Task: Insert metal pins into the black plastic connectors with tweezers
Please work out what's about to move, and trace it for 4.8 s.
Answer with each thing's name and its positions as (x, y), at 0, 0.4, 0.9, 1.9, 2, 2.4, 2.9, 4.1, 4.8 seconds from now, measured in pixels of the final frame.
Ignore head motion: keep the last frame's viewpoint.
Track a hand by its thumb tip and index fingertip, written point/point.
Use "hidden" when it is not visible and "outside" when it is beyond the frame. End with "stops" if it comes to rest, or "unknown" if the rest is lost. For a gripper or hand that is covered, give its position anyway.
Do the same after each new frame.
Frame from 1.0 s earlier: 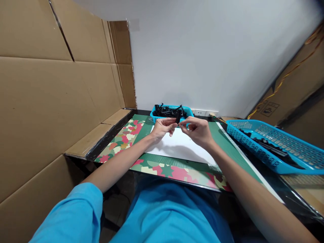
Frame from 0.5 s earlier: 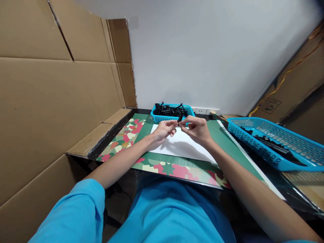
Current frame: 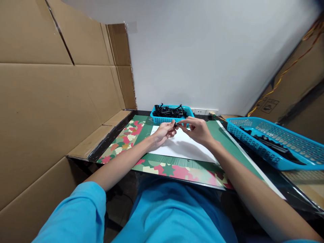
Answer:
black plastic connector: (176, 125) (177, 126) (174, 126) (176, 128) (176, 128) (179, 129) (179, 133) (176, 135) (175, 125)
left hand: (176, 121)/(177, 127) (177, 120)/(182, 126) (179, 129)/(179, 126) (179, 131)/(180, 127) (179, 131)/(181, 127) (180, 131)/(181, 127) (178, 135)/(179, 132) (177, 137)/(177, 140) (175, 127)/(173, 125)
right hand: (181, 126)/(178, 124) (183, 125)/(180, 125) (182, 127)/(180, 128) (181, 128)/(179, 131) (180, 128)/(180, 132) (187, 129)/(182, 131) (184, 125)/(184, 129) (177, 127)/(181, 131) (186, 124)/(186, 129)

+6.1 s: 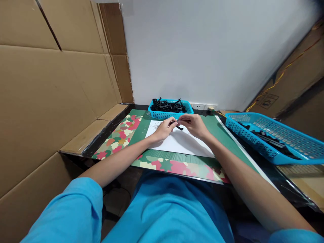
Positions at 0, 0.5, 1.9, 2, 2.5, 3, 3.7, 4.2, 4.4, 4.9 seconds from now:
black plastic connector: (178, 126) (178, 126) (178, 124) (178, 124) (177, 123) (175, 119) (175, 120) (175, 114) (176, 111) (178, 113)
left hand: (178, 122)/(177, 125) (179, 122)/(178, 124) (178, 127)/(180, 126) (178, 127)/(179, 125) (178, 125)/(179, 122) (178, 121)/(179, 119) (177, 119)/(178, 121) (175, 115)/(177, 114) (177, 117)/(176, 108) (179, 121)/(176, 111)
right hand: (179, 121)/(179, 123) (179, 119)/(178, 117) (180, 122)/(185, 127) (180, 121)/(185, 126) (180, 118)/(181, 122) (182, 120)/(182, 123) (180, 118)/(181, 122) (180, 116)/(182, 118) (184, 115)/(186, 117) (180, 120)/(178, 121)

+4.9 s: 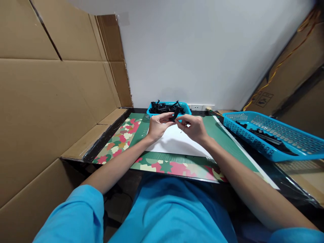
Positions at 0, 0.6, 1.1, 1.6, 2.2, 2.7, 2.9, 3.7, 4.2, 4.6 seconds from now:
black plastic connector: (175, 115) (175, 115) (174, 117) (176, 117) (175, 116) (175, 119) (175, 122) (176, 130) stops
left hand: (177, 122)/(174, 113) (175, 121)/(173, 114) (175, 122)/(173, 115) (176, 123)/(175, 117) (176, 122)/(174, 115) (176, 121)/(176, 118) (176, 123)/(177, 119) (176, 131)/(176, 130) (175, 133)/(175, 136) (174, 133)/(174, 137)

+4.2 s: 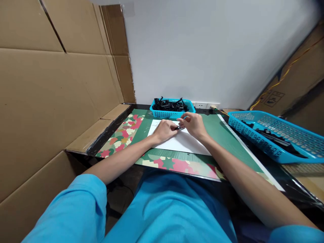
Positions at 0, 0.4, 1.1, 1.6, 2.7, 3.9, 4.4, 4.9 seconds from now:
black plastic connector: (177, 128) (177, 128) (178, 128) (180, 128) (164, 114) (155, 110) (158, 112) (159, 112)
left hand: (179, 130)/(178, 133) (177, 130)/(177, 134) (178, 130)/(175, 135) (179, 130)/(178, 132) (170, 114)/(168, 112) (160, 110)/(159, 109) (163, 113)/(162, 112) (165, 114)/(163, 112)
right hand: (176, 118)/(181, 122) (176, 119)/(181, 123) (177, 121)/(181, 125) (181, 116)/(183, 121) (194, 132)/(195, 133) (171, 136)/(173, 137) (173, 138)/(173, 138) (175, 137)/(175, 138)

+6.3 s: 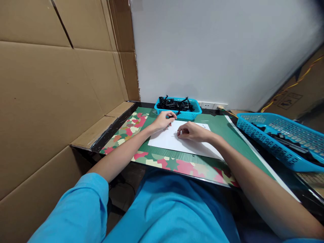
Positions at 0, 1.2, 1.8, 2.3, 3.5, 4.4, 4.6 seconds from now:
black plastic connector: (175, 115) (182, 116) (180, 113) (179, 114) (183, 127) stops
left hand: (175, 118)/(176, 119) (181, 122)/(183, 123) (184, 118)/(183, 118) (184, 117)/(182, 119) (186, 124)/(182, 127) stops
right hand: (178, 136)/(179, 137) (182, 118)/(183, 122) (184, 114)/(181, 116) (182, 116)/(183, 119) (188, 124)/(189, 126) stops

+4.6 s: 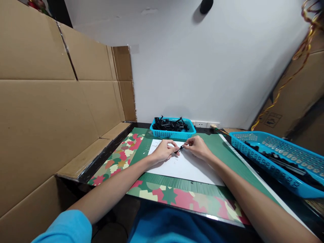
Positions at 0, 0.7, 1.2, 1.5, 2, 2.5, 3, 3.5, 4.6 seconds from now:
right hand: (184, 145)/(185, 147) (184, 146)/(186, 150) (187, 136)/(189, 143) (184, 134)/(185, 141) (181, 136)/(182, 144) (182, 137)/(182, 146) (182, 137)/(182, 145) (183, 139)/(183, 143) (188, 135)/(187, 137)

